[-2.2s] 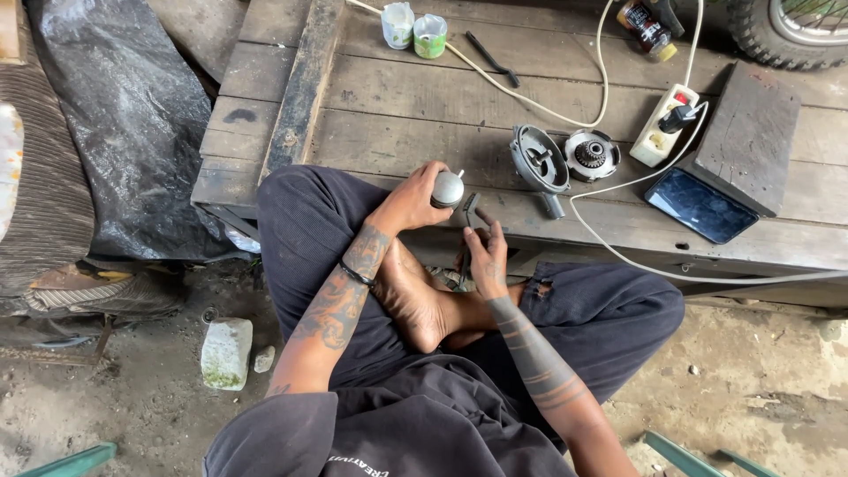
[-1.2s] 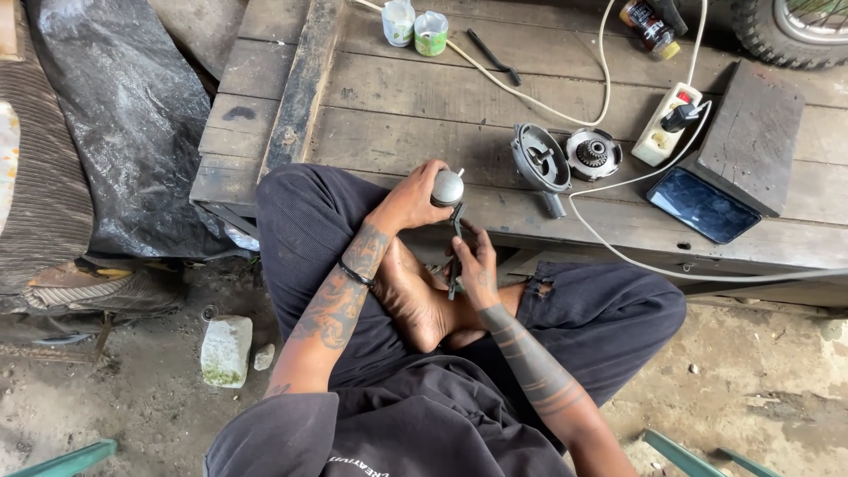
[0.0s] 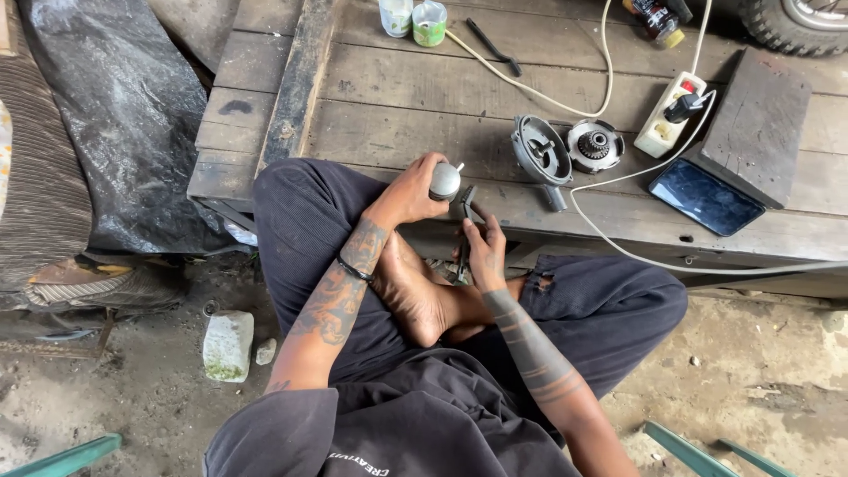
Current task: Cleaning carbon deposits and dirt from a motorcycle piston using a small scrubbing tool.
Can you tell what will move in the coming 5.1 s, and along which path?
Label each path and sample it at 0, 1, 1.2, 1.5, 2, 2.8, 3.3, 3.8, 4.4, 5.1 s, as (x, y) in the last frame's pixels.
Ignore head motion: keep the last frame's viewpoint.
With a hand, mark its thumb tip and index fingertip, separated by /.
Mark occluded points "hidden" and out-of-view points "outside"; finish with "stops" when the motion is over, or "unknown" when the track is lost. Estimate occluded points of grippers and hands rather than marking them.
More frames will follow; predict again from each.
small black scrubbing brush: (465, 231) (459, 236) (455, 241) (453, 243) (458, 236) (456, 240) (456, 241) (459, 237) (448, 242) (452, 242)
right hand: (470, 221)/(473, 206) (460, 226)/(464, 211) (456, 233)/(459, 216) (452, 235)/(456, 218) (460, 226)/(463, 210) (457, 229)/(459, 218) (458, 227)/(459, 217) (463, 227)/(464, 216) (453, 232)/(456, 215) (456, 230)/(459, 213)

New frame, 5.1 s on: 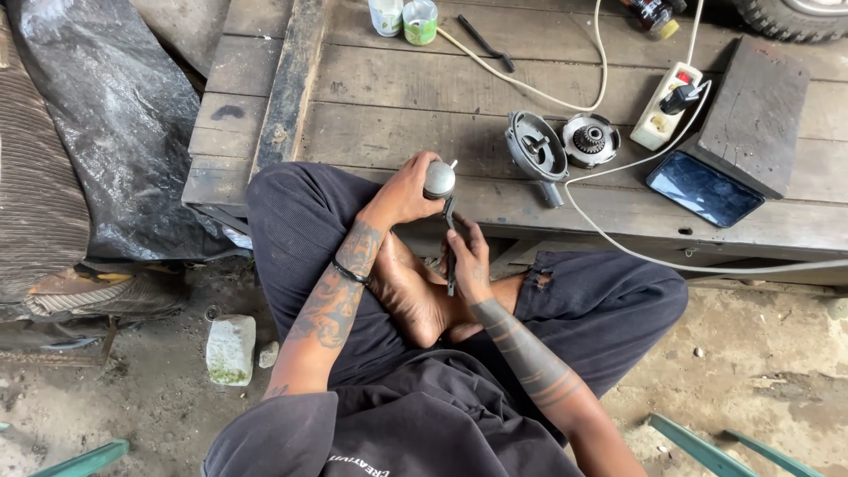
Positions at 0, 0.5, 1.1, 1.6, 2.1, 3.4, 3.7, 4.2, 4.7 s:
right hand: (454, 230)/(457, 213) (460, 220)/(461, 207) (462, 221)/(463, 208) (449, 230)/(453, 214) (467, 219)/(469, 207) (450, 235)/(450, 221) (453, 229)/(453, 215) (461, 228)/(461, 213) (461, 223)/(458, 210)

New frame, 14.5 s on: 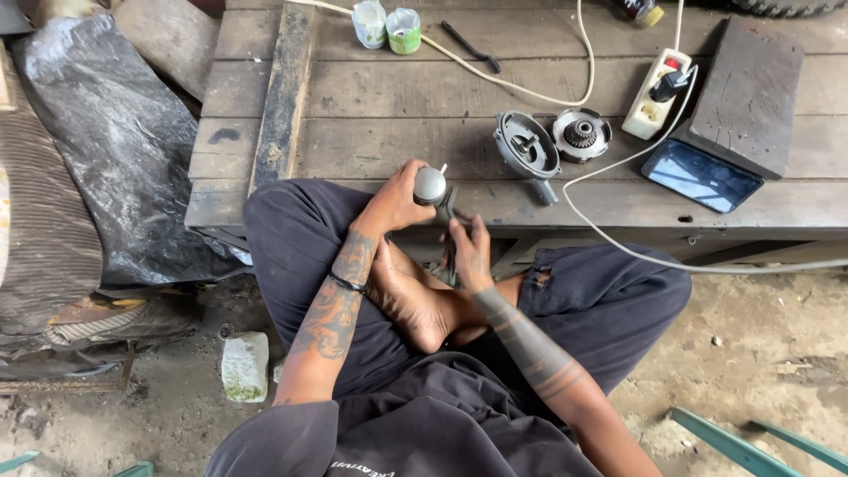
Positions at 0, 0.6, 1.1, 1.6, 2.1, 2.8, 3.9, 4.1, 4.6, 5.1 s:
silver metal piston: (429, 187) (429, 187) (431, 186) (431, 186) (432, 183) (353, 231) (360, 230) (351, 242) (323, 257) (311, 269)
small black scrubbing brush: (452, 235) (453, 238) (451, 240) (453, 243) (467, 241) (373, 260) (398, 182) (398, 184) (362, 275) (388, 233)
left hand: (433, 209)/(428, 168) (431, 209)/(427, 168) (433, 208)/(430, 167) (433, 209)/(429, 168) (437, 208)/(431, 167) (331, 237)/(340, 212) (289, 228)/(357, 197) (313, 246)/(343, 210) (315, 291)/(306, 211) (301, 308)/(292, 215)
right hand: (457, 220)/(456, 215) (457, 224)/(455, 219) (455, 225)/(453, 221) (457, 228)/(454, 223) (474, 234)/(478, 212) (347, 278)/(344, 237) (364, 177)/(392, 170) (362, 196)/(397, 193) (320, 306)/(351, 276) (346, 264)/(375, 227)

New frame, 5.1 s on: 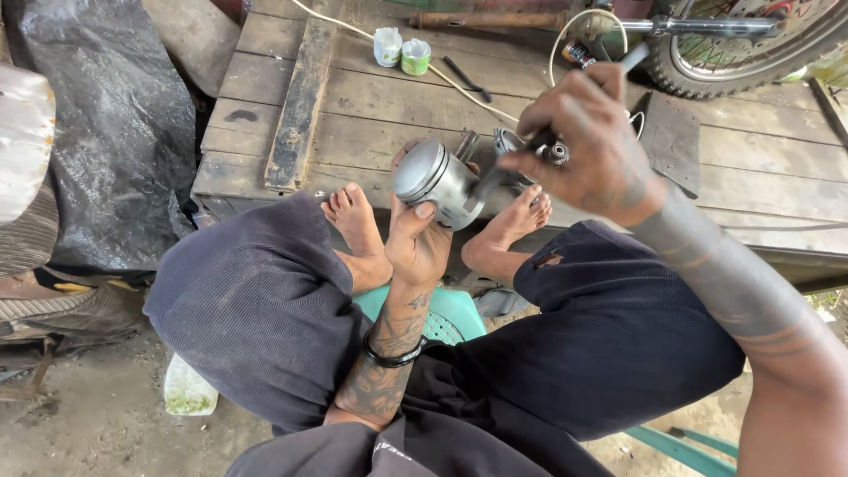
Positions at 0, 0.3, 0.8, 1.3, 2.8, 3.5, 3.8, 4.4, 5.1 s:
silver metal piston: (439, 183) (437, 183) (427, 181) (429, 182) (431, 176) (428, 177) (420, 178) (427, 180) (437, 159)
small black scrubbing brush: (543, 139) (538, 148) (534, 136) (521, 154) (527, 147) (539, 150) (545, 117) (549, 130) (578, 91)
left hand: (429, 212)/(424, 139) (434, 213)/(421, 140) (420, 210)/(405, 137) (426, 211)/(413, 142) (456, 181)/(419, 162) (449, 180)/(411, 164) (439, 178)/(402, 161) (447, 182)/(411, 162) (423, 187)/(415, 148)
right hand: (494, 167)/(525, 139) (492, 180)/(518, 149) (486, 164)/(515, 139) (469, 186)/(498, 162) (467, 192)/(474, 180) (488, 176)/(507, 155) (495, 135)/(518, 112) (501, 160)/(521, 128) (543, 102)/(563, 64)

